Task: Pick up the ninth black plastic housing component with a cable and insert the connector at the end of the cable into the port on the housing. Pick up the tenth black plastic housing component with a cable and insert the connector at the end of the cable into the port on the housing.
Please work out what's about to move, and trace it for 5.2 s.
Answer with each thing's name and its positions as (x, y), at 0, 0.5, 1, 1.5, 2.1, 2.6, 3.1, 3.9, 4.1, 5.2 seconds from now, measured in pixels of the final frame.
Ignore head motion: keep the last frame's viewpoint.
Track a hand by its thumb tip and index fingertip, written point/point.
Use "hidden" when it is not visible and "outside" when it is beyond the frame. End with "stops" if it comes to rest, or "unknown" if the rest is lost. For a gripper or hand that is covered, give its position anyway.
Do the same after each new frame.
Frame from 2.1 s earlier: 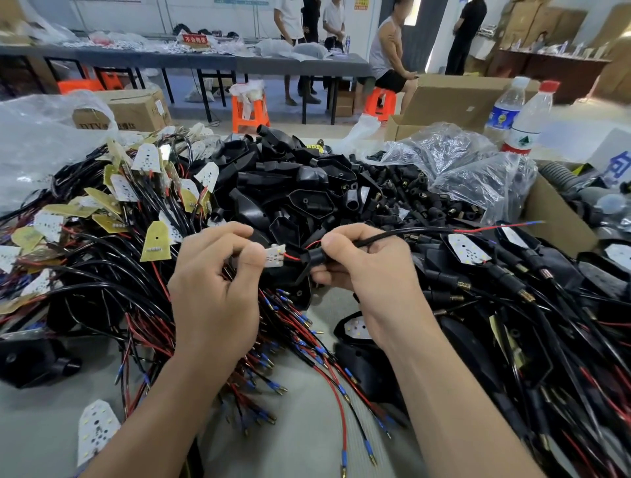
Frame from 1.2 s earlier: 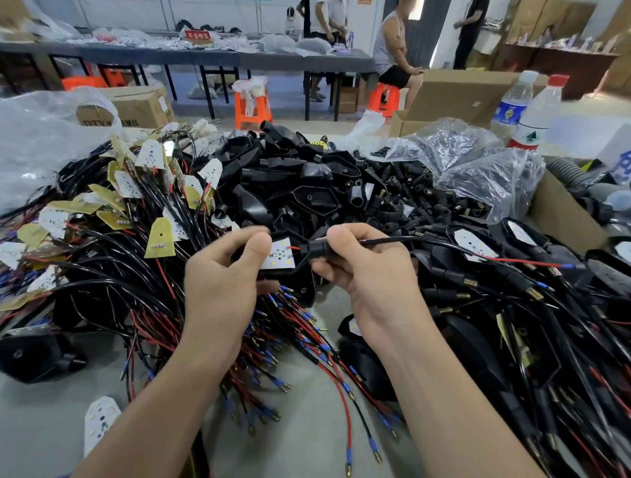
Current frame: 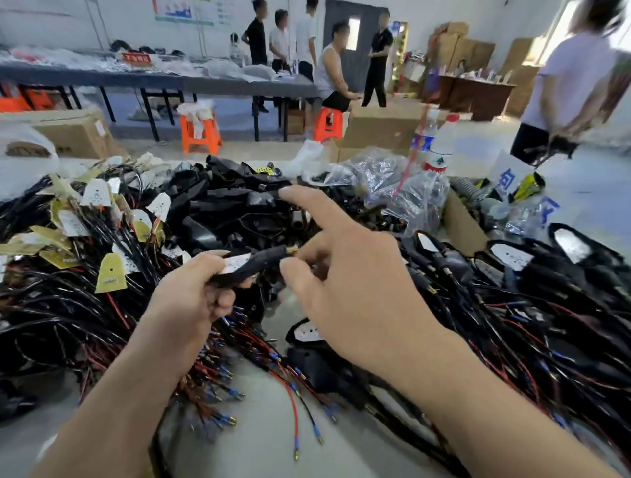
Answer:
black housing with LED board and cable: (246, 266) (360, 232) (419, 243) (423, 233) stops
black plastic housing shell: hidden hidden hidden hidden (257, 260) (262, 261) (174, 262) (198, 272) (233, 285) (241, 293)
black cable with yellow-white LED board: hidden hidden hidden hidden hidden hidden hidden (256, 250) (266, 251) (331, 234)
left hand: (219, 262)/(238, 259) (336, 216)/(351, 228) (361, 280)/(337, 259) (389, 266)/(385, 248) (252, 261)/(270, 258) (249, 234)/(289, 239) (145, 235)/(187, 248) (177, 245)/(219, 259) (226, 253)/(257, 268) (238, 258)/(265, 283)
right hand: (289, 260)/(278, 189) (442, 253)/(441, 267) (419, 280)/(420, 264) (397, 286)/(390, 255) (337, 260)/(337, 258) (270, 248)/(255, 241) (203, 305)/(217, 293) (264, 214)/(255, 211) (277, 214)/(269, 211) (290, 259)/(288, 257)

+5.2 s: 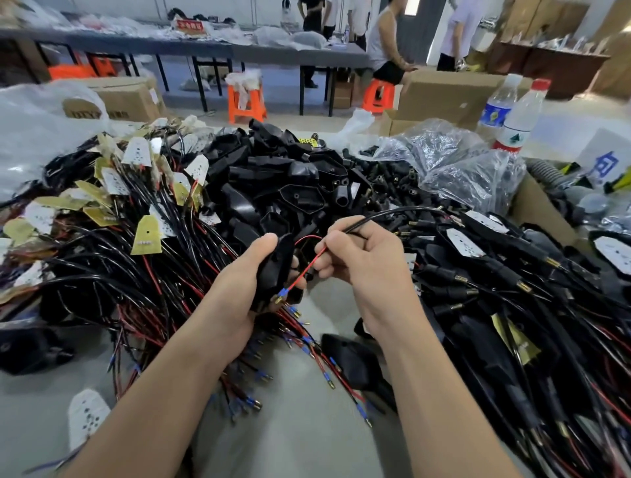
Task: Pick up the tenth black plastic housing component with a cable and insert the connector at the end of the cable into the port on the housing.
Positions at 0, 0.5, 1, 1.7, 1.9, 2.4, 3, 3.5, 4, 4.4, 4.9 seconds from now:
black plastic housing shell: (273, 271) (275, 277) (273, 266) (283, 263) (282, 252) (278, 253) (264, 270) (274, 271) (276, 285) (275, 295) (287, 272)
black cable with yellow-white LED board: (380, 214) (380, 214) (369, 218) (380, 222) (380, 223) (388, 223) (389, 224) (384, 220) (358, 227) (365, 268) (400, 257)
left hand: (272, 232)/(300, 262) (288, 242)/(302, 258) (293, 255)/(290, 255) (300, 270)/(297, 241) (294, 255)/(292, 239) (294, 255)/(286, 238) (269, 232)/(281, 250) (284, 238)/(289, 268) (296, 241)/(295, 283) (282, 241)/(308, 270) (285, 265)/(292, 264)
right hand: (329, 239)/(327, 236) (326, 240)/(324, 239) (310, 241)/(309, 239) (321, 239)/(320, 238) (315, 245)/(311, 242) (323, 238)/(323, 235) (332, 238)/(328, 234) (320, 244)/(319, 243) (302, 259)/(300, 258) (279, 281)/(272, 270) (326, 249)/(323, 240)

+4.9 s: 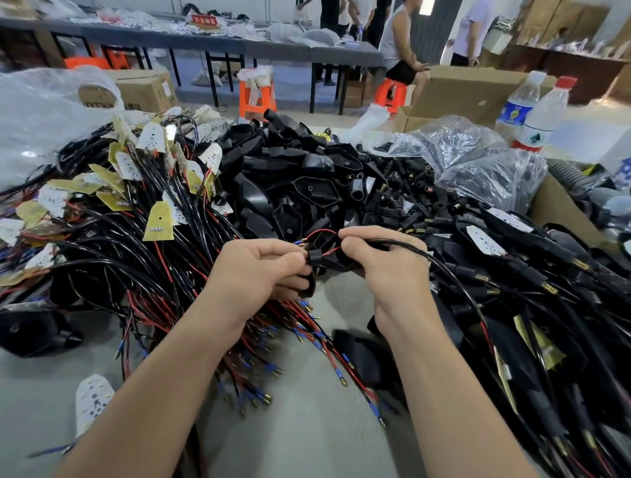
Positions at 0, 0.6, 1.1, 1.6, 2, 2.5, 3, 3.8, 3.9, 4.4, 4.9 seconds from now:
black plastic housing shell: (301, 264) (416, 196) (380, 262) (309, 258) (316, 266) (297, 244) (330, 256) (346, 245) (372, 234) (346, 279) (317, 382)
black cable with yellow-white LED board: (419, 252) (320, 169) (323, 349) (267, 348) (268, 363) (271, 354) (292, 358) (276, 342) (278, 318) (263, 229) (307, 285)
left hand: (299, 257)/(307, 256) (212, 227)/(217, 208) (323, 270)/(337, 289) (317, 270)/(334, 256) (309, 289)/(326, 274) (283, 230)/(317, 245) (322, 261)/(343, 251) (311, 241)/(331, 265) (321, 262)/(333, 263) (252, 232)/(264, 220) (292, 268)/(325, 264)
right hand: (341, 241)/(340, 232) (432, 196)/(407, 194) (365, 234)/(370, 241) (335, 249)/(326, 236) (347, 256)/(323, 193) (340, 248)/(334, 229) (334, 246)/(338, 214) (347, 230)/(340, 237) (379, 219)/(371, 229) (346, 274)/(327, 255) (313, 296)/(317, 307)

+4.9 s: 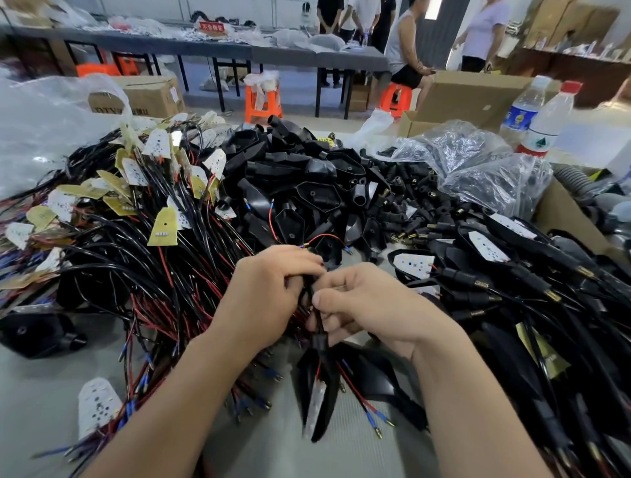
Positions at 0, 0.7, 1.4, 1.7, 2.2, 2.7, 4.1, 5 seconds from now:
black plastic housing shell: (317, 389) (348, 436) (350, 445) (355, 451) (356, 452) (353, 452) (358, 473) outside
black cable with yellow-white LED board: (308, 291) (283, 309) (301, 329) (309, 338) (310, 336) (297, 336) (303, 350) (311, 346)
black cylindrical stem connector: hidden hidden hidden hidden hidden (335, 238) (334, 266) (334, 272)
left hand: (293, 273)/(326, 270) (263, 241)/(259, 229) (273, 235)/(283, 239) (272, 244)/(282, 231) (276, 246)/(281, 233) (282, 253)/(290, 246) (310, 267)/(319, 237) (318, 267)/(314, 253)
right hand: (314, 302)/(317, 313) (312, 358)/(313, 357) (366, 246)/(351, 242) (390, 224)/(389, 227) (396, 229)/(393, 225) (341, 238)/(342, 230) (329, 275)/(315, 245) (325, 277)/(331, 221)

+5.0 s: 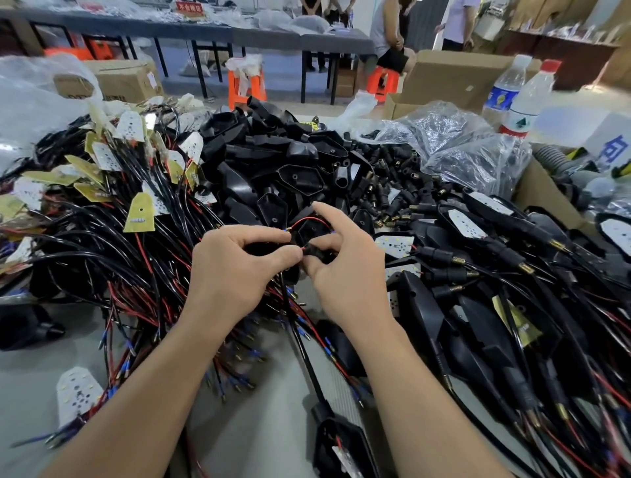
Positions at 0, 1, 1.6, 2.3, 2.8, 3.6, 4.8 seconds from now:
black plastic housing shell: (342, 448) (333, 438) (329, 428) (339, 443) (344, 445) (351, 445) (356, 449)
black cable with yellow-white LED board: (293, 325) (289, 322) (290, 325) (321, 317) (335, 312) (340, 315) (337, 319)
black cylindrical stem connector: (315, 253) (309, 239) (311, 230) (341, 231) (344, 229) (338, 234) (333, 237)
left hand: (298, 248)/(294, 233) (287, 239)/(290, 229) (289, 235)/(293, 224) (274, 227)/(286, 219) (284, 247)/(295, 239) (281, 254)/(305, 236) (299, 257)/(303, 252)
right hand: (307, 258)/(311, 202) (303, 248)/(326, 212) (326, 222)/(309, 214) (355, 221)/(338, 216) (360, 217)/(345, 214) (357, 218)/(341, 216) (346, 225)/(347, 221)

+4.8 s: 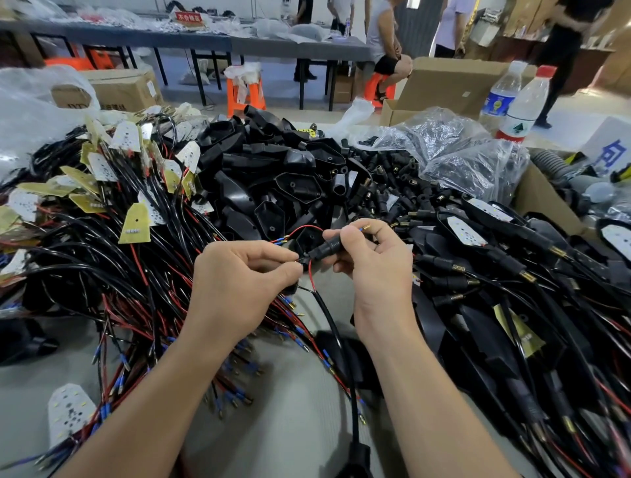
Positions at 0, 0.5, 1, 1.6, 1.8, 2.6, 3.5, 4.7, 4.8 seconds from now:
black plastic housing shell: (356, 466) (358, 465) (352, 467) (343, 459) (336, 457) (305, 435) (236, 429) (216, 398) (214, 397)
black cable with yellow-white LED board: (335, 330) (330, 334) (326, 335) (313, 332) (284, 335) (271, 331) (258, 293) (295, 289) (291, 292)
black cylindrical stem connector: (330, 246) (316, 250) (323, 246) (331, 239) (319, 246) (331, 236) (323, 247) (327, 244) (304, 264)
left hand: (297, 267)/(300, 262) (304, 261)/(296, 253) (297, 267)/(303, 266) (311, 274)/(317, 269) (301, 265)/(308, 267) (299, 258)/(296, 286) (300, 265)/(287, 290) (315, 299)/(328, 334) (313, 299)/(327, 333)
right hand: (344, 233)/(344, 230) (328, 233)/(325, 235) (338, 231)/(339, 235) (348, 224)/(340, 228) (341, 223)/(325, 231) (348, 224)/(326, 229) (337, 229)/(332, 237) (336, 223)/(325, 223) (305, 246)/(295, 249)

